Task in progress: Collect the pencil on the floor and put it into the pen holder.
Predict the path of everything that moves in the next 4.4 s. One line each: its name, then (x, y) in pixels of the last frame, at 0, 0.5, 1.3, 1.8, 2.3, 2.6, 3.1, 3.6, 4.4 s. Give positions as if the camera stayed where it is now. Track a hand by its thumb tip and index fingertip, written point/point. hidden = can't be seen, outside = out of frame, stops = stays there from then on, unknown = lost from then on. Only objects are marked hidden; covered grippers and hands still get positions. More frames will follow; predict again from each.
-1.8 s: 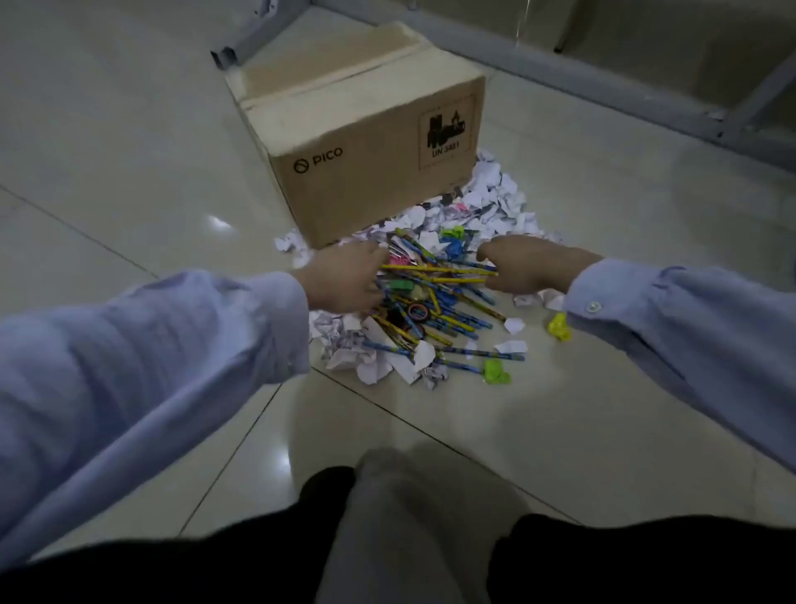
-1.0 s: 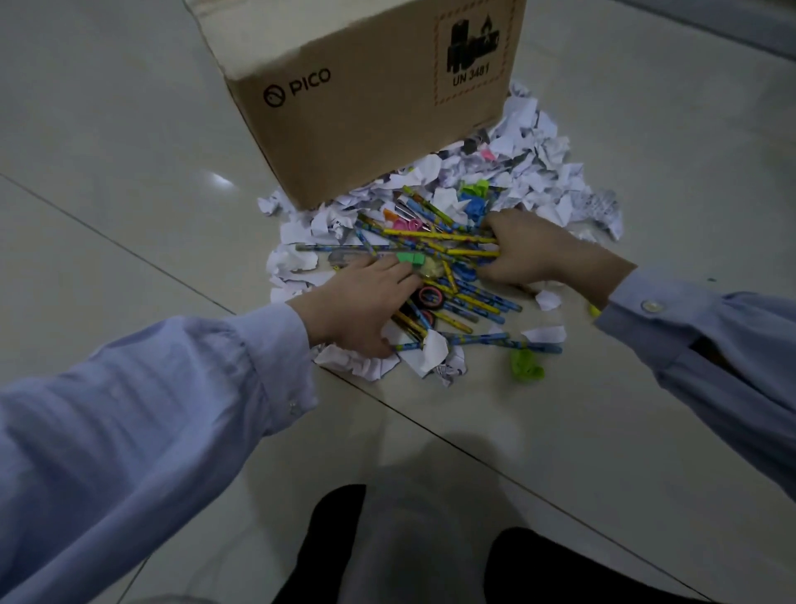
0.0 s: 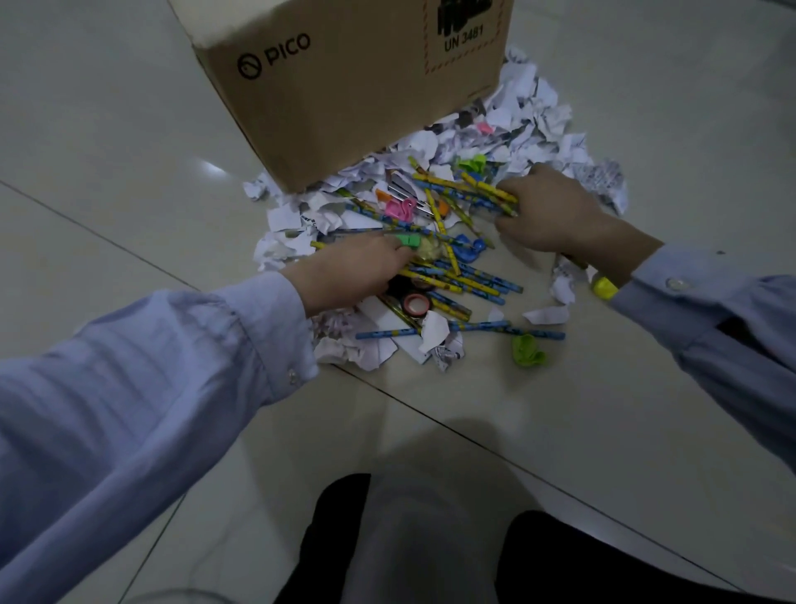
bunch of yellow and blue pencils: (483, 194) (492, 174) (432, 209) (429, 202) (399, 175) (385, 160) (351, 125) (346, 121) (362, 175)
left hand: (384, 266)/(408, 244) (388, 222)/(368, 236) (459, 178)/(448, 195) (444, 174)/(449, 187) (397, 146)/(402, 158) (385, 125)/(396, 145) (342, 75)/(351, 96) (335, 73)/(353, 98) (407, 116)/(398, 166)
right hand: (492, 211)/(495, 192) (493, 194)/(497, 193) (426, 255)/(453, 261) (417, 260)/(444, 257) (426, 273)/(435, 263) (434, 282)/(444, 258) (450, 288)/(484, 290) (415, 271)/(431, 258) (456, 221)/(438, 213)

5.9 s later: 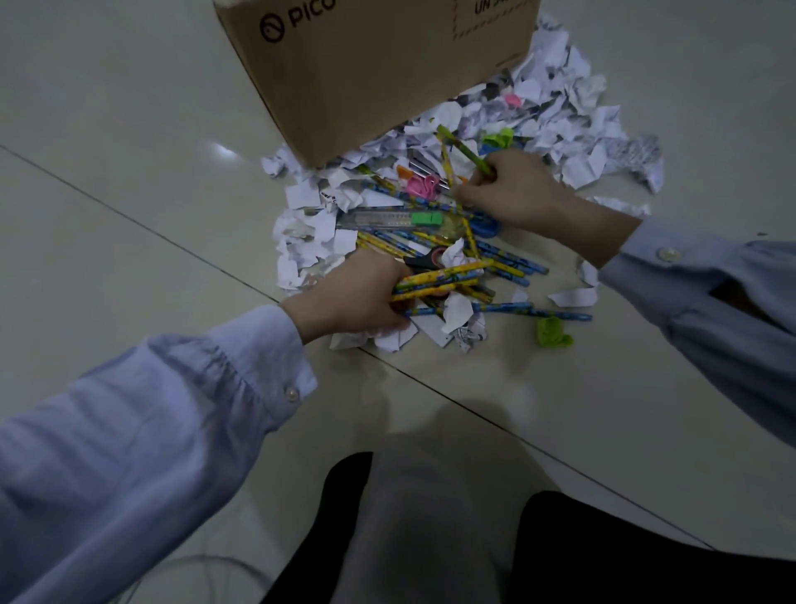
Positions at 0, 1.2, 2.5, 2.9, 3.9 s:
bunch of yellow and blue pencils: (404, 286) (337, 203) (377, 216) (381, 226) (390, 217)
second bunch of yellow and blue pencils: (479, 255) (532, 156) (472, 241) (471, 248) (475, 252)
left hand: (411, 314)/(405, 297) (370, 182)/(356, 210) (395, 246)/(384, 232) (393, 258)/(384, 229) (405, 246)/(391, 233)
right hand: (450, 185)/(478, 199) (509, 136)/(536, 163) (459, 282)/(488, 229) (471, 287)/(490, 227) (495, 274)/(514, 253)

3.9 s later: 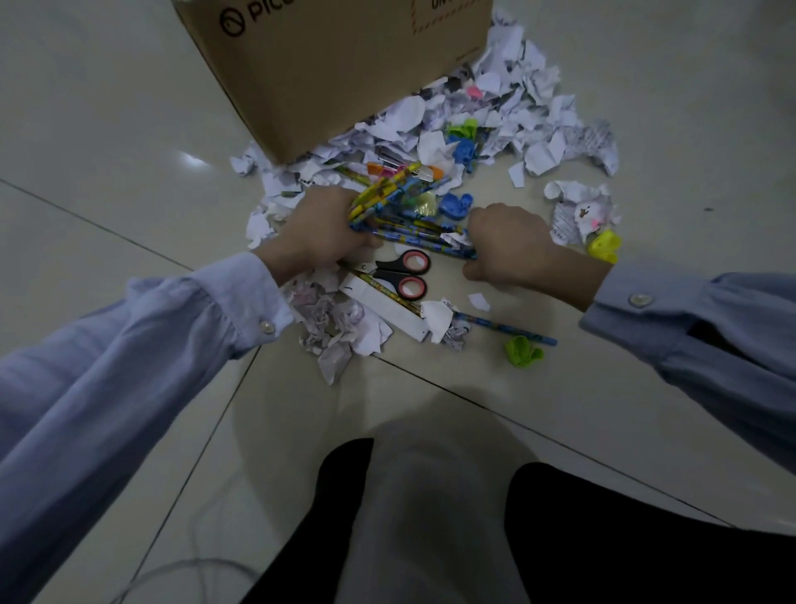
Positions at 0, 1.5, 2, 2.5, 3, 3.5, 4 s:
bunch of yellow and blue pencils: (363, 209) (358, 188) (355, 167) (366, 177) (384, 186) (353, 224) (353, 249)
second bunch of yellow and blue pencils: (448, 240) (507, 198) (505, 202) (498, 220) (514, 251) (491, 301) (511, 223)
left hand: (380, 237)/(365, 226) (406, 135)/(407, 159) (392, 99)/(389, 119) (404, 130)/(414, 140) (429, 159)/(430, 162) (348, 262)/(359, 244) (357, 271)/(352, 256)
right hand: (469, 261)/(486, 239) (477, 224)/(519, 242) (476, 235)/(478, 257) (472, 252)/(473, 254) (472, 285)/(510, 280) (498, 323)/(509, 307) (501, 243)/(525, 254)

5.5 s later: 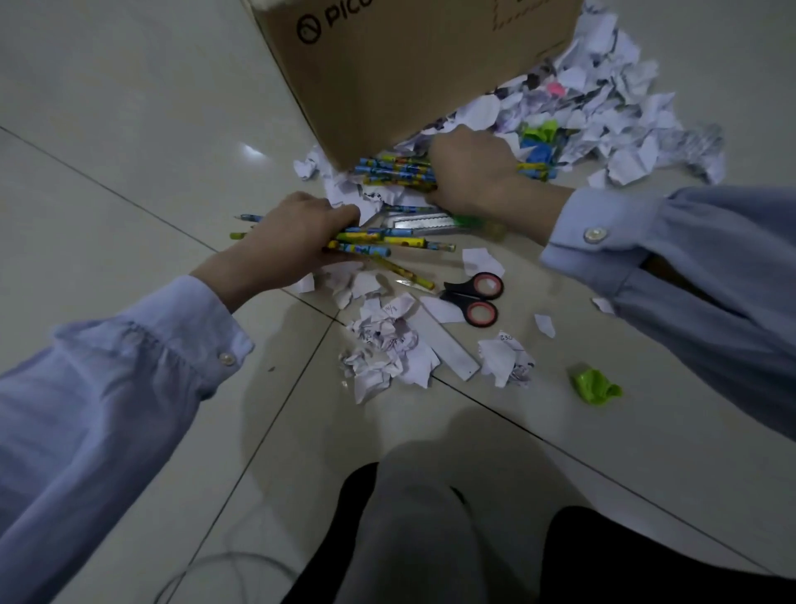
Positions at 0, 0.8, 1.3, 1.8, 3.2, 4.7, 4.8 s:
bunch of yellow and blue pencils: (346, 238) (390, 207) (412, 202) (452, 161) (445, 175) outside hidden
second bunch of yellow and blue pencils: (448, 172) (573, 144) (640, 168) (712, 159) (590, 135) outside hidden
left hand: (361, 255)/(341, 234) (396, 210)/(403, 195) (426, 204)/(417, 189) (473, 184)/(449, 181) (499, 101)/(483, 156) unknown
right hand: (435, 185)/(456, 175) (559, 166)/(584, 173) (610, 178)/(630, 192) (678, 151)/(681, 162) (565, 140)/(595, 139) unknown

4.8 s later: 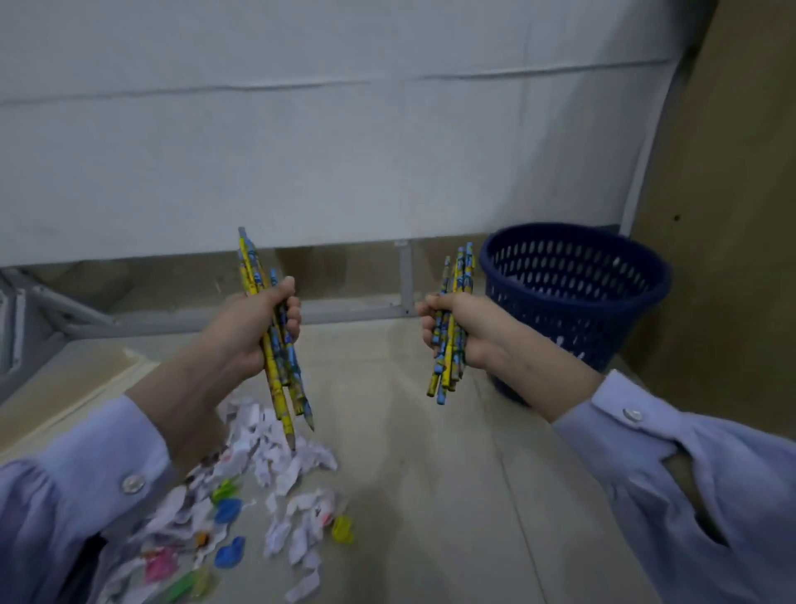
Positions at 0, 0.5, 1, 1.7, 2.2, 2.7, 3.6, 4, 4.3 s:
bunch of yellow and blue pencils: (274, 334) (459, 86) outside outside outside outside outside outside outside
second bunch of yellow and blue pencils: (451, 324) (656, 61) outside hidden hidden outside outside outside outside
left hand: (294, 278)/(291, 293) outside outside outside outside outside outside outside outside
right hand: (427, 303)/(421, 310) (640, 13)/outside outside unknown

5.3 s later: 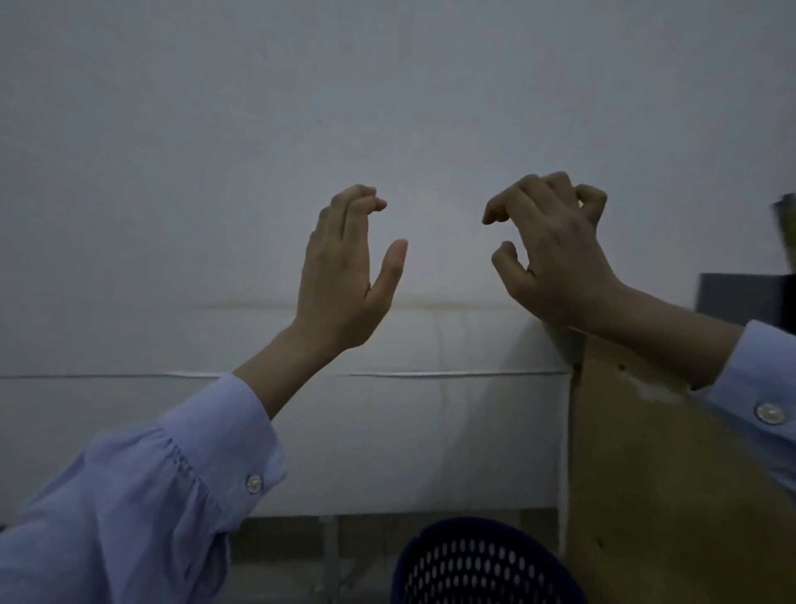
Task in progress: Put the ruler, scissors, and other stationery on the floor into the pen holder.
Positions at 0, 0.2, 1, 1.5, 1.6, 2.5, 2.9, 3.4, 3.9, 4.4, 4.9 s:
left hand: (398, 237)/(380, 210) (289, 310)/(270, 275) outside outside outside outside outside unknown
right hand: (509, 244)/(492, 222) (398, 305)/(386, 283) outside outside outside outside outside outside outside outside outside

